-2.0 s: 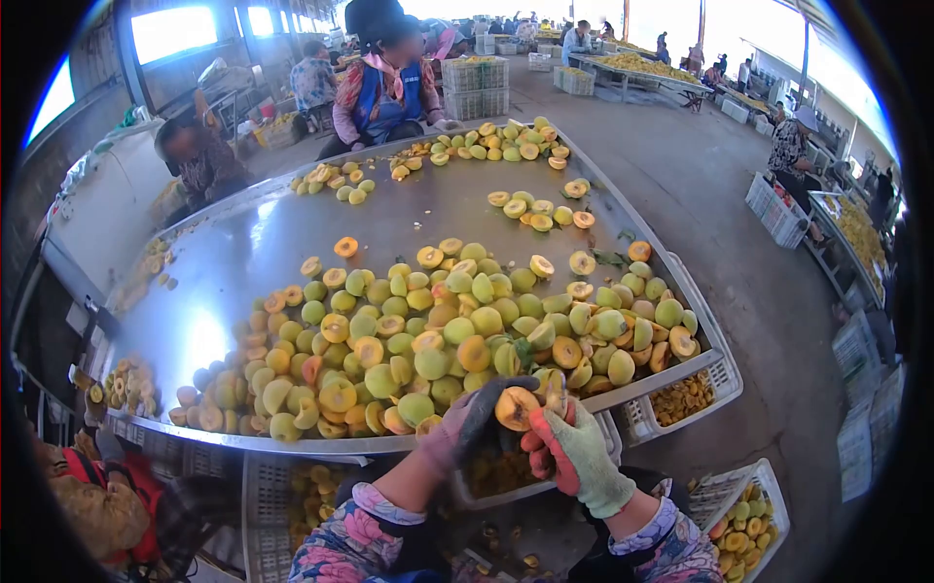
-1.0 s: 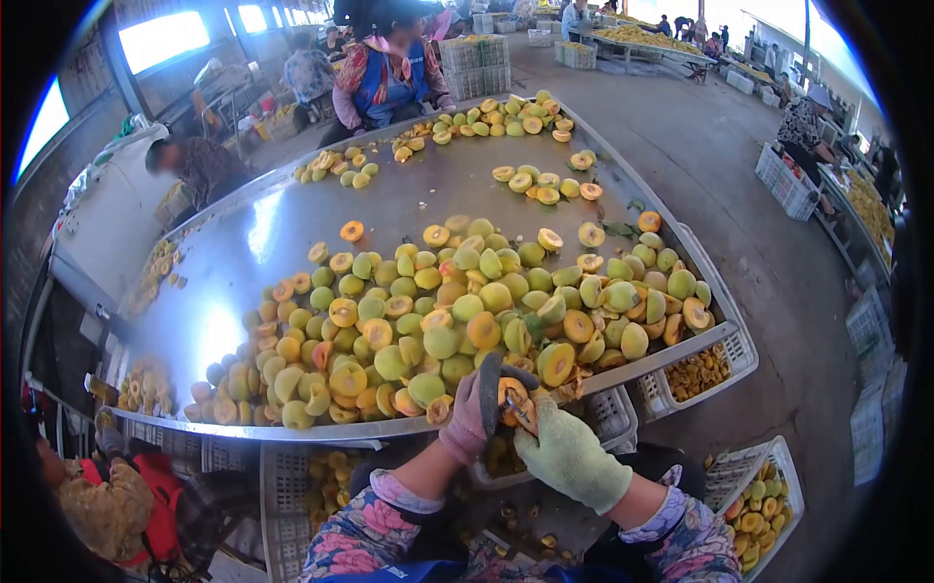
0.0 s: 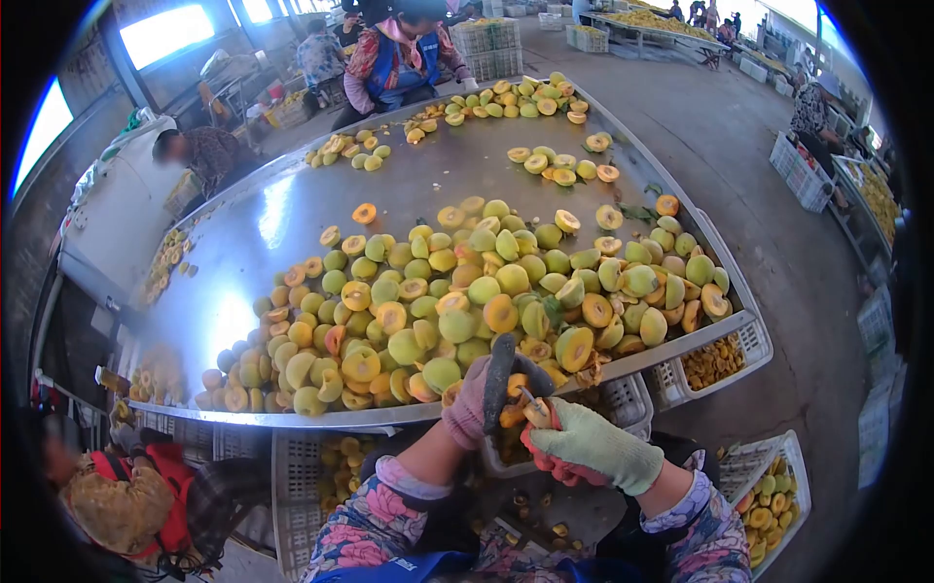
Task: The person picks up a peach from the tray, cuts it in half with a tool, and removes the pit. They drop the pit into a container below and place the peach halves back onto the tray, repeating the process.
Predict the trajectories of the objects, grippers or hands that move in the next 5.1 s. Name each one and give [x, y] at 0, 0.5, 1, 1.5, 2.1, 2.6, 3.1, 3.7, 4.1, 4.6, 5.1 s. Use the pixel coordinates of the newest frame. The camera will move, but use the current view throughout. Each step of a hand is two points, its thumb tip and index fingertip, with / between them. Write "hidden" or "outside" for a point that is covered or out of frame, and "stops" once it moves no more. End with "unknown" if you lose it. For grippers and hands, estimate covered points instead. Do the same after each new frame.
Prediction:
small pitting knife: [536, 411] [538, 419] [527, 423] [545, 420] [567, 400] [544, 429] [540, 421] [553, 413] [540, 391] [535, 374] [525, 393]
orange peach half: [515, 396] [520, 395] [522, 389] [519, 376] [518, 360] [352, 444] hidden hidden hidden hidden hidden
yellow peach half: hidden hidden hidden hidden hidden hidden hidden hidden [477, 347] [512, 370] [504, 379]
left hand: [530, 379]/[533, 378] [536, 392]/[537, 366] [519, 353]/[540, 378] [498, 325]/[541, 351] [493, 329]/[525, 328] [337, 408]/[347, 403] [451, 284]/[435, 271] [447, 252]/[446, 254] [442, 328]/[487, 330] [526, 375]/[527, 349] [521, 374]/[520, 364]
right hand: [531, 438]/[535, 437] [530, 444]/[536, 441] [524, 441]/[525, 450] [544, 443]/[550, 414] [567, 422]/[572, 391] [551, 445]/[556, 421] [543, 441]/[548, 414] [553, 434]/[558, 409] [532, 414]/[551, 405] [535, 394]/[551, 377] [519, 414]/[532, 398]

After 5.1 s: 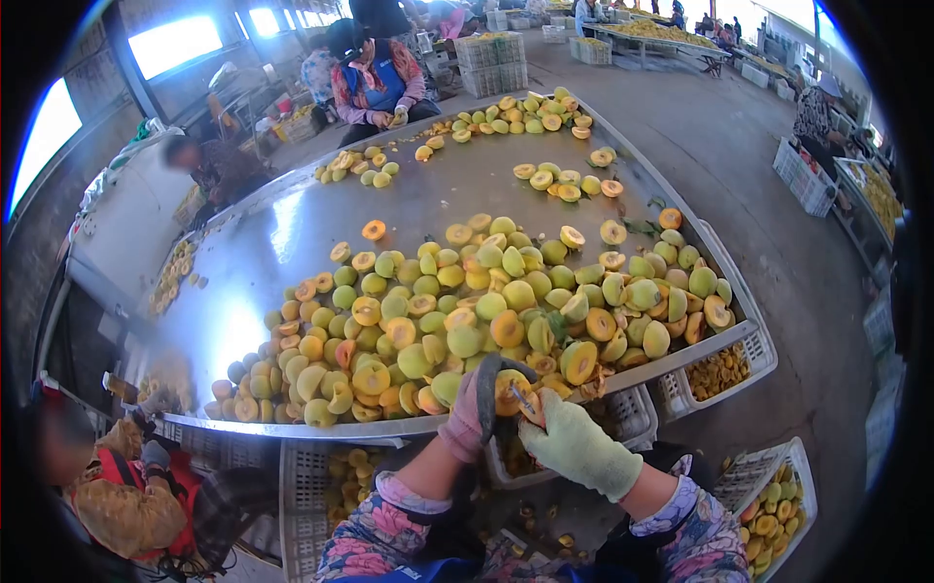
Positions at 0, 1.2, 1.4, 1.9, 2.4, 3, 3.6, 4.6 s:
small pitting knife: [530, 405] [520, 411] [524, 411] [525, 411] [528, 414] [526, 422] [529, 428] [577, 425]
yellow peach half: [509, 392] [512, 397] [514, 392] [516, 392] [520, 396] [521, 401] [526, 407] [427, 393]
left hand: [526, 387]/[525, 377] [524, 376]/[524, 375] [522, 379]/[523, 376] [519, 376]/[522, 376] [523, 377]/[529, 381] [527, 380]/[533, 382] [528, 377]/[541, 390] [413, 372]/[425, 358]
right hand: [524, 425]/[537, 410] [518, 430]/[528, 418] [514, 435]/[523, 430] [517, 436]/[524, 428] [521, 441]/[525, 441] [523, 441]/[528, 437] [524, 451]/[525, 460] [587, 443]/[595, 432]

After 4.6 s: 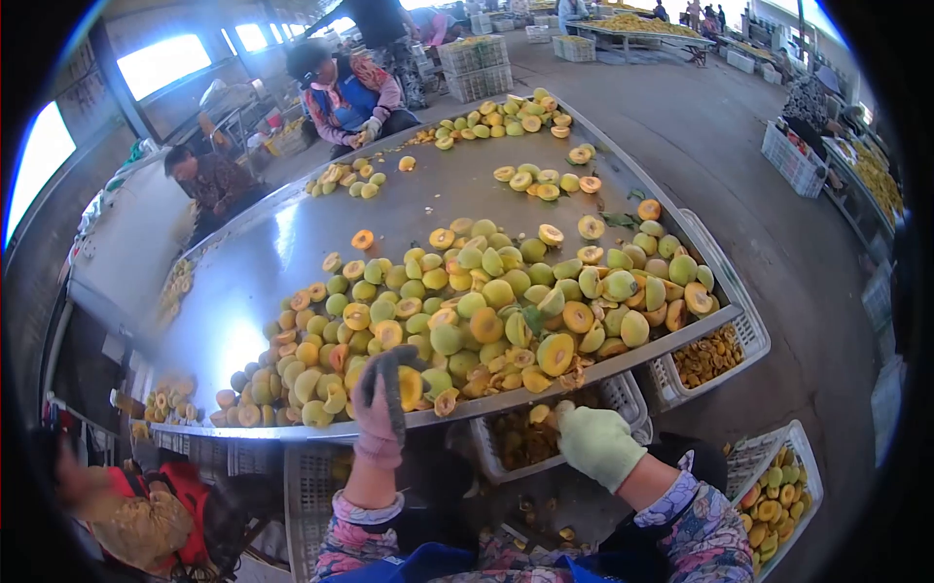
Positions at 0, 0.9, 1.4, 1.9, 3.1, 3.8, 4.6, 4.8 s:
small pitting knife: [559, 415] [542, 439] [536, 433] [525, 353] [509, 393] [505, 390] [511, 397] [507, 397]
green-skinned peach half: [447, 338] [447, 338] [444, 332] [490, 362] [493, 377] [492, 376] [496, 387] [496, 386]
left hand: [392, 367]/[404, 354] [384, 400]/[368, 371] [457, 353]/[440, 306] [503, 397]/[474, 328] [489, 379]/[488, 355] [487, 373]/[483, 354] [519, 405]/[504, 357] [515, 390]/[499, 365]
right hand: [569, 433]/[577, 421] [548, 448]/[562, 438] [538, 446]/[552, 430] [508, 373]/[512, 377] [508, 408]/[520, 389] [510, 405]/[520, 391] [519, 412]/[527, 398] [510, 416]/[520, 400]

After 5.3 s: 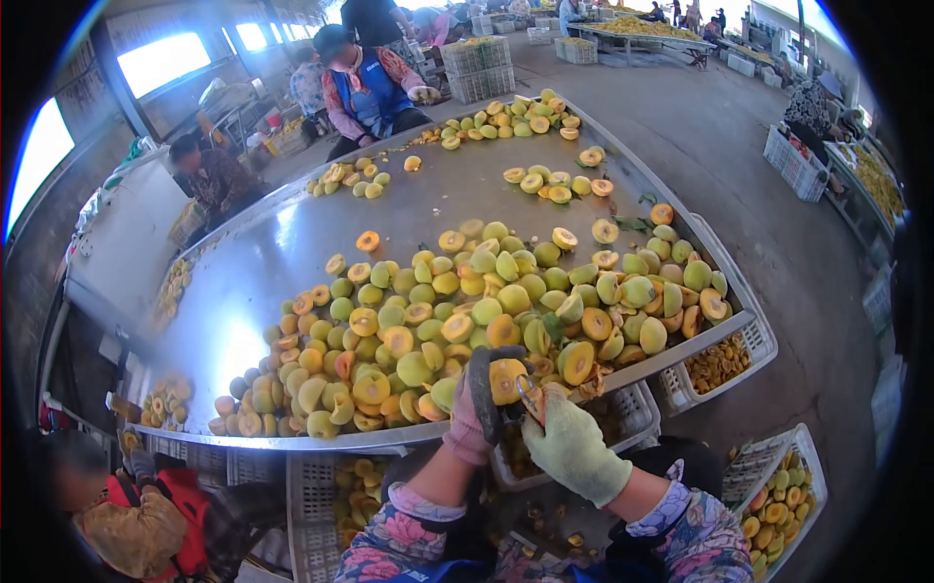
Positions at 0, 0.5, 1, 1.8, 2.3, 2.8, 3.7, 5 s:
small pitting knife: [531, 398] [519, 397] [516, 395] [547, 363] [536, 390] [522, 397] [514, 408] [512, 420]
left hand: [525, 381]/[514, 356] [522, 389]/[503, 359] [520, 394]/[515, 364] [485, 359]/[507, 337] [485, 364]/[512, 354] [519, 391]/[508, 359] [515, 383]/[511, 370] [520, 387]/[510, 362]
right hand: [531, 422]/[543, 406] [520, 424]/[532, 404] [525, 422]/[539, 403] [528, 382]/[531, 380] [537, 403]/[543, 388] [529, 416]/[537, 397] [509, 426]/[522, 408] [499, 442]/[504, 432]

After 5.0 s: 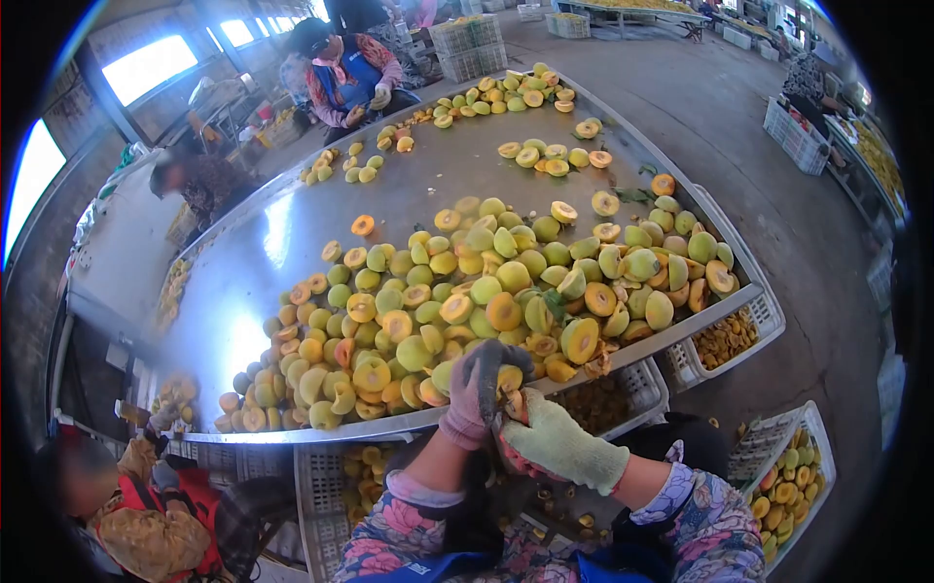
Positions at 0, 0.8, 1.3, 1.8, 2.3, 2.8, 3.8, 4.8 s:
small pitting knife: [515, 404] [517, 403] [520, 405] [523, 410] [530, 404] [526, 403] [571, 410] [573, 411]
left hand: [521, 369]/[511, 342] [510, 346]/[519, 358] [494, 334]/[524, 355] [504, 333]/[527, 354] [511, 348]/[526, 349] [532, 373]/[524, 350] [545, 410]/[554, 383] [552, 399]/[556, 380]
right hand: [502, 428]/[507, 416] [518, 420]/[529, 402] [513, 428]/[519, 418] [515, 435]/[521, 428] [526, 422]/[535, 404] [515, 430]/[519, 422] [580, 425]/[585, 405] [572, 425]/[580, 412]

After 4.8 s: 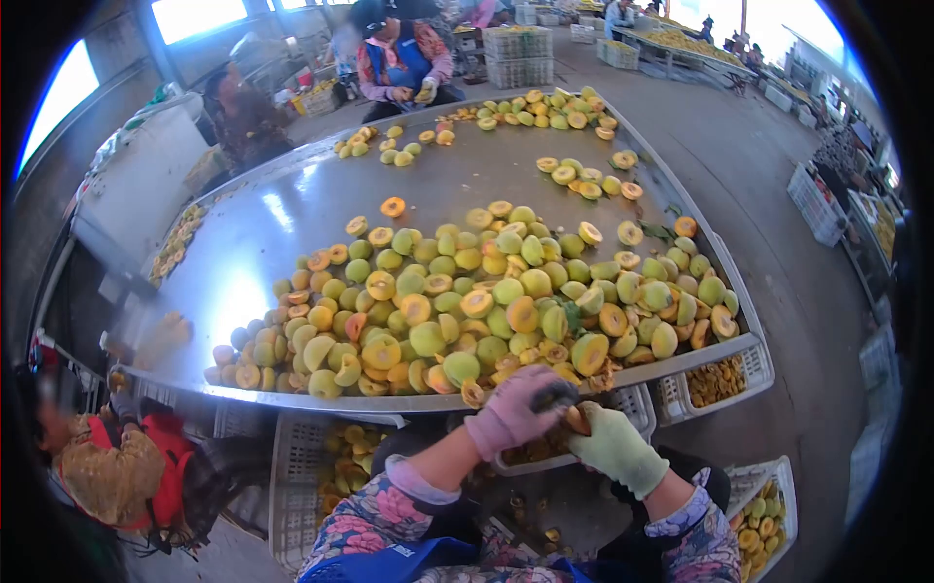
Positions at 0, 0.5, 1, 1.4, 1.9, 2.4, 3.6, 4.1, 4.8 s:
small pitting knife: [575, 418] [576, 417] [564, 402] [563, 399] [570, 407] [603, 379] [578, 382] [592, 376] [562, 391]
green-skinned peach half: hidden [528, 388] [516, 380] [440, 383] hidden hidden hidden hidden hidden
left hand: [559, 402]/[566, 385] [537, 355]/[544, 350] [513, 339]/[532, 346] [407, 343]/[449, 345] [333, 444]/[324, 430] [458, 406]/[462, 375] [438, 264]/[426, 249] [422, 255]/[428, 242] [475, 332]/[513, 322]
right hand: [572, 431]/[580, 420] [566, 435]/[567, 440] [559, 412]/[550, 427] [564, 411]/[556, 421] [569, 425]/[578, 412] [588, 405]/[600, 396] [569, 403]/[583, 386] [584, 387]/[596, 376] [550, 413]/[561, 391]

